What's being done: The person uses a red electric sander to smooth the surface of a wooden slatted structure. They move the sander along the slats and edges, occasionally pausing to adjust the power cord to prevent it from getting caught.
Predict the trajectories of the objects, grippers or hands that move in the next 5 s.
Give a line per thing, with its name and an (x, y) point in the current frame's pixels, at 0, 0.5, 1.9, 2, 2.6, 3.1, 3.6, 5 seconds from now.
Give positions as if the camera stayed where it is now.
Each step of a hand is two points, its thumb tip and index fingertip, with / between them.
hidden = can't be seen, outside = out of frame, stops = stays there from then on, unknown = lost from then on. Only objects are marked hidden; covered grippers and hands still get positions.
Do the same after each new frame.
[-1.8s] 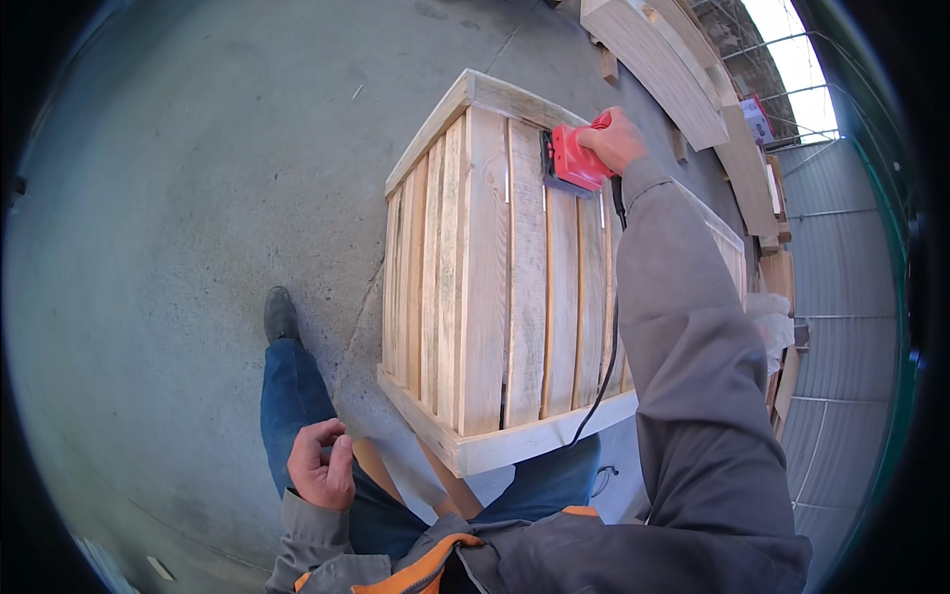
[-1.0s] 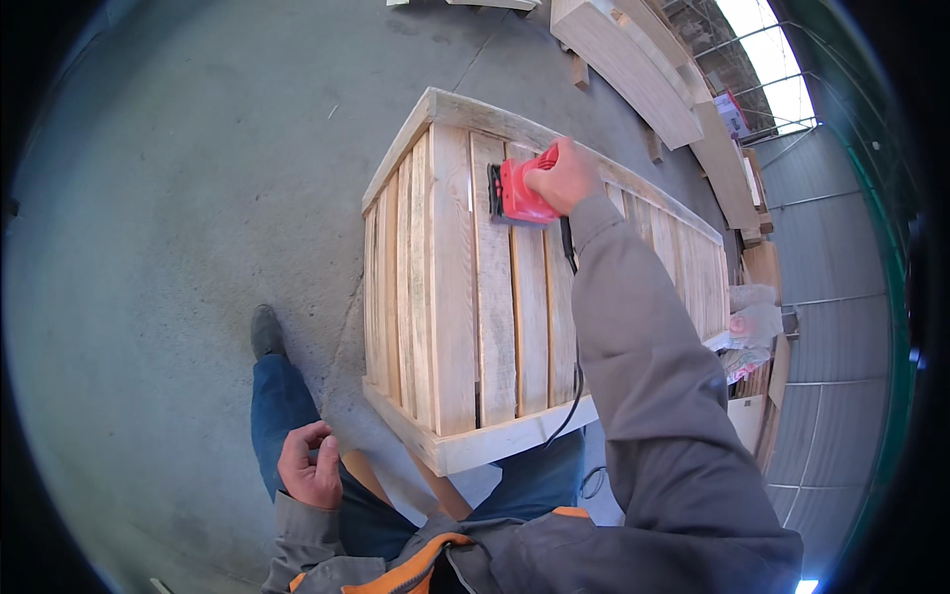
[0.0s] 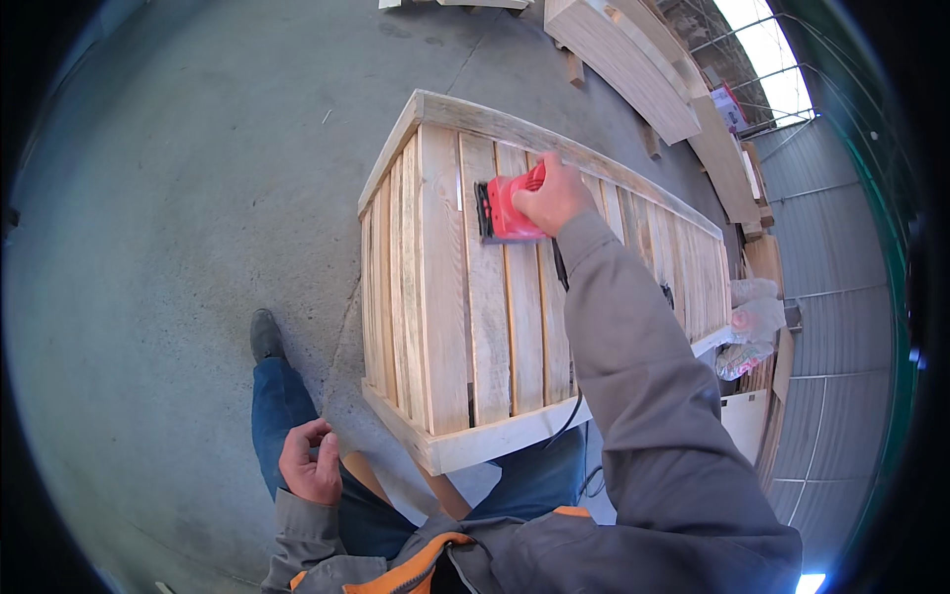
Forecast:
red electric sander: (508, 208) (514, 186) (507, 260) (500, 246) (497, 170) (497, 193) (495, 297) hidden
left hand: (329, 438)/(325, 427) (329, 439)/(325, 428) (330, 435)/(326, 424) (330, 435)/(326, 424) (328, 438)/(324, 428) (327, 433)/(323, 421) (324, 430)/(316, 414) (579, 287)/(554, 226)
right hand: (517, 192)/(541, 163) (520, 163)/(543, 147) (521, 248)/(546, 215) (514, 227)/(540, 200) (500, 142)/(527, 130) (502, 170)/(529, 153) (512, 279)/(534, 248) (495, 213)/(491, 189)

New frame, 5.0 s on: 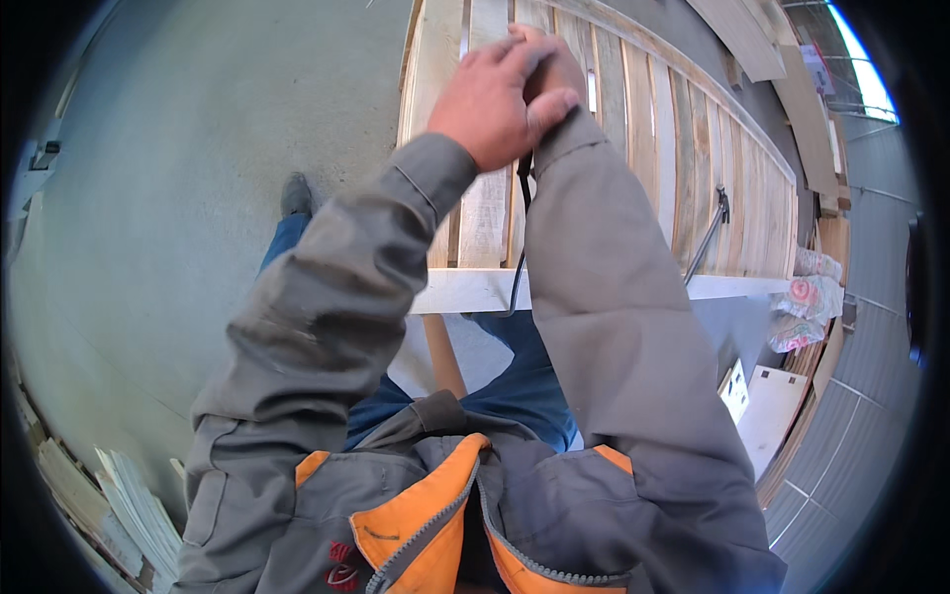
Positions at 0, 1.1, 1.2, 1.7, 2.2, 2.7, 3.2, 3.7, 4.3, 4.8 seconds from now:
red electric sander: hidden (513, 114) (514, 123) hidden hidden hidden (500, 80) (496, 37) (504, 39) (505, 103)
left hand: (568, 101)/(540, 41) (557, 133)/(531, 86) (555, 149)/(529, 99) (544, 221)/(528, 169) (563, 214)/(547, 155) (553, 95)/(532, 59) (554, 28)/(537, 8) outside (543, 3)/outside (550, 69)/(541, 46)
right hand: (497, 50)/(497, 32) (487, 95)/(499, 84) (487, 108)/(497, 97) (476, 174)/(488, 154) (480, 173)/(487, 151) (490, 87)/(489, 72) (485, 34)/(488, 19) outside (492, 8)/outside (491, 73)/(494, 59)

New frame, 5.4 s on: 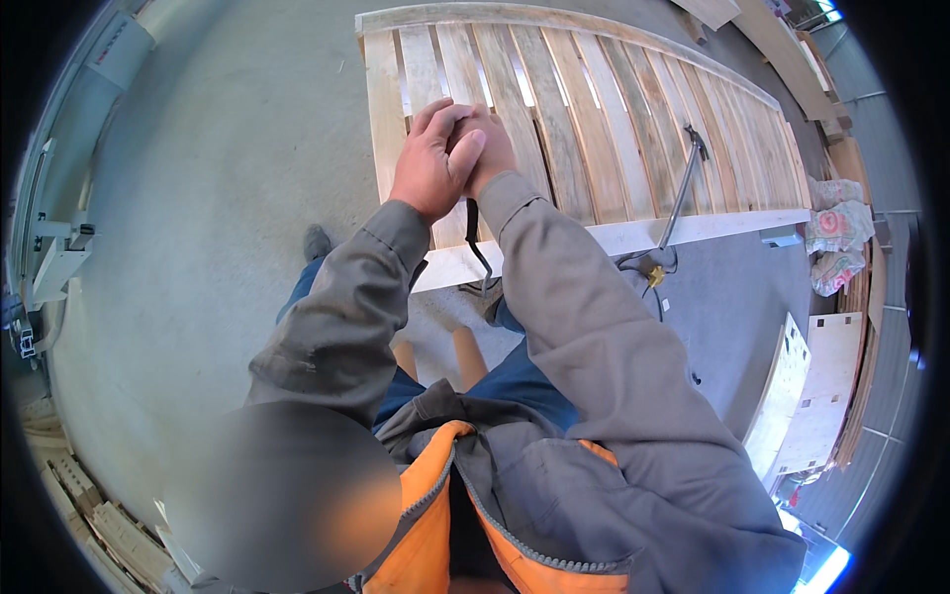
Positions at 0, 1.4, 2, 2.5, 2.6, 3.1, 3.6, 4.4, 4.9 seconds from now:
red electric sander: hidden hidden hidden hidden hidden hidden hidden (443, 124) (432, 83)
left hand: (478, 137)/(468, 112) (486, 196)/(473, 158) (510, 206)/(490, 160) (497, 208)/(478, 162) (496, 206)/(477, 161) (490, 198)/(471, 154) (476, 145)/(460, 114) (460, 70)/(448, 50) (448, 28)/(440, 16)
right hand: (444, 148)/(446, 134) (440, 199)/(448, 177) (462, 197)/(467, 183) (453, 202)/(456, 187) (451, 201)/(454, 187) (444, 194)/(447, 183) (436, 156)/(437, 142) (428, 90)/(429, 77) (419, 53)/(419, 38)

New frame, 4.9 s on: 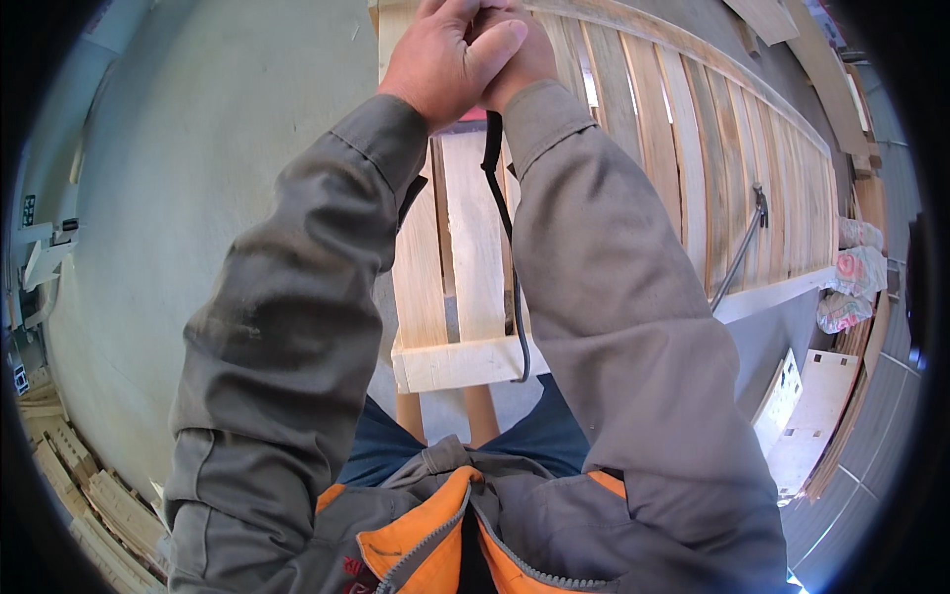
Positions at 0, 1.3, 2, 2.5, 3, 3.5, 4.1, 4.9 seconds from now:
red electric sander: (475, 101) (480, 165) hidden hidden hidden (483, 181) (469, 97) (461, 37)
left hand: (517, 31)/(500, 3) (522, 112)/(506, 71) (557, 271)/(541, 206) (555, 320)/(544, 257) (537, 234)/(529, 170) (529, 125)/(519, 80) (508, 22)/(504, 1) outside
right hand: (457, 48)/(460, 24) (467, 112)/(468, 92) (491, 228)/(495, 207) (493, 272)/(498, 245) (476, 195)/(478, 169) (469, 118)/(470, 99) (459, 42)/(459, 24) outside

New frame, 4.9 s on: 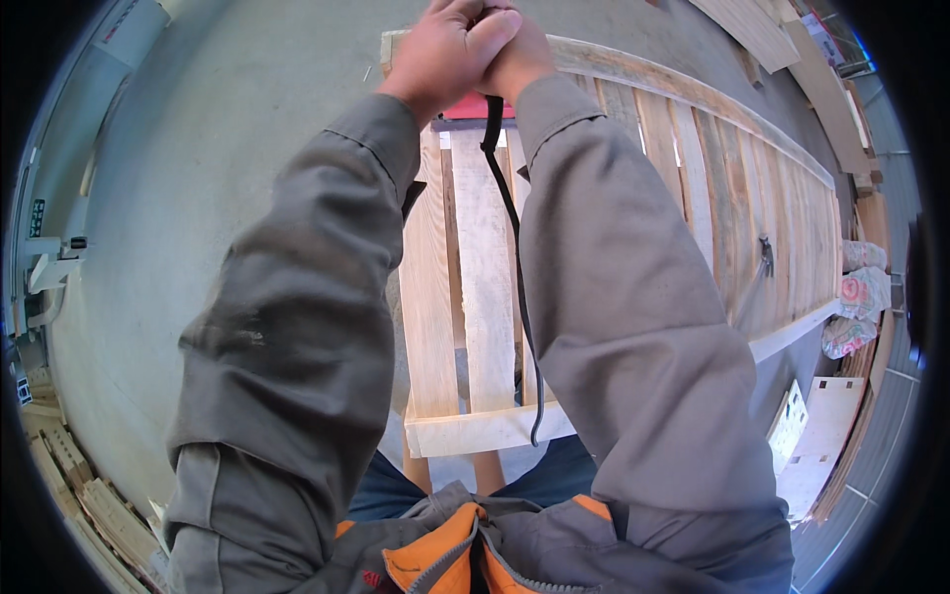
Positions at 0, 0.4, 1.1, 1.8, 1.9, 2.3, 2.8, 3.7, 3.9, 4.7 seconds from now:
red electric sander: (475, 101) (488, 158) hidden hidden hidden hidden (503, 239) (488, 140) (493, 176) (494, 370)
left hand: (511, 20)/(512, 14) (526, 91)/(515, 62) (565, 288)/(552, 226) (562, 394)/(557, 338) (562, 399)/(557, 344) (565, 347)/(556, 286) (539, 192)/(523, 144) (523, 62)/(512, 42) (533, 103)/(520, 73) (538, 352)/(519, 279)
right hand: (461, 47)/(462, 31) (472, 100)/(473, 83) (498, 249)/(503, 228) (500, 340)/(510, 319) (503, 346)/(511, 324) (502, 300)/(507, 276) (483, 179)/(484, 160) (473, 80)/(472, 57) (476, 113)/(476, 89) (475, 318)/(491, 264)

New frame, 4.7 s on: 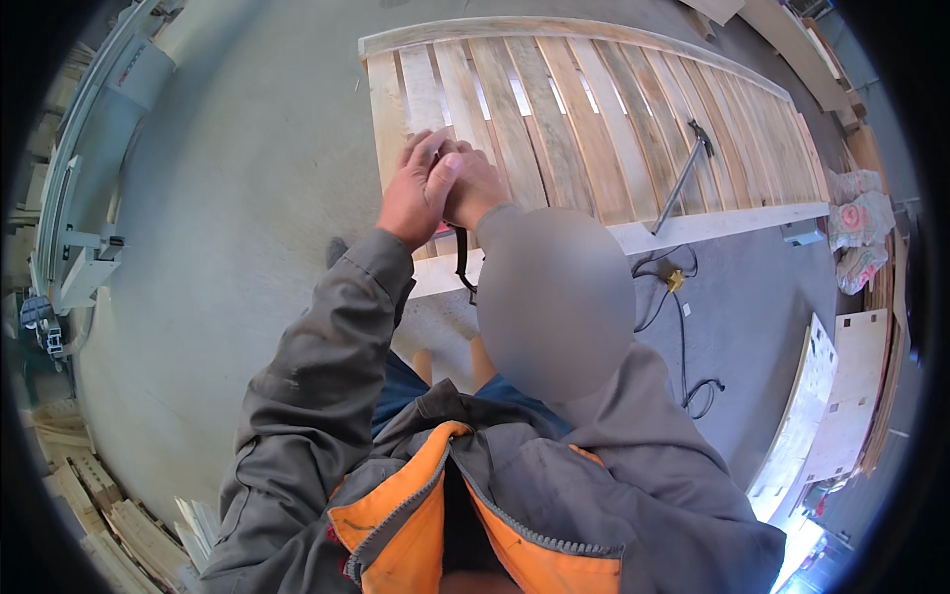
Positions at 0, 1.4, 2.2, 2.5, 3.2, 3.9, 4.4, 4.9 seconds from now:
red electric sander: (444, 212) (463, 211) (428, 214) (427, 215) (429, 218) (430, 199) (425, 175) (417, 134)
left hand: (452, 160)/(442, 135) (471, 210)/(441, 169) (405, 217)/(389, 185) (414, 214)/(393, 191) (416, 218)/(393, 197) (412, 194)/(391, 172) (409, 168)/(389, 150) (405, 123)/(387, 110)
right hand: (427, 180)/(435, 150) (503, 197)/(491, 180) (601, 285)/(599, 269) (590, 297)/(592, 281) (598, 313)/(604, 299) stops

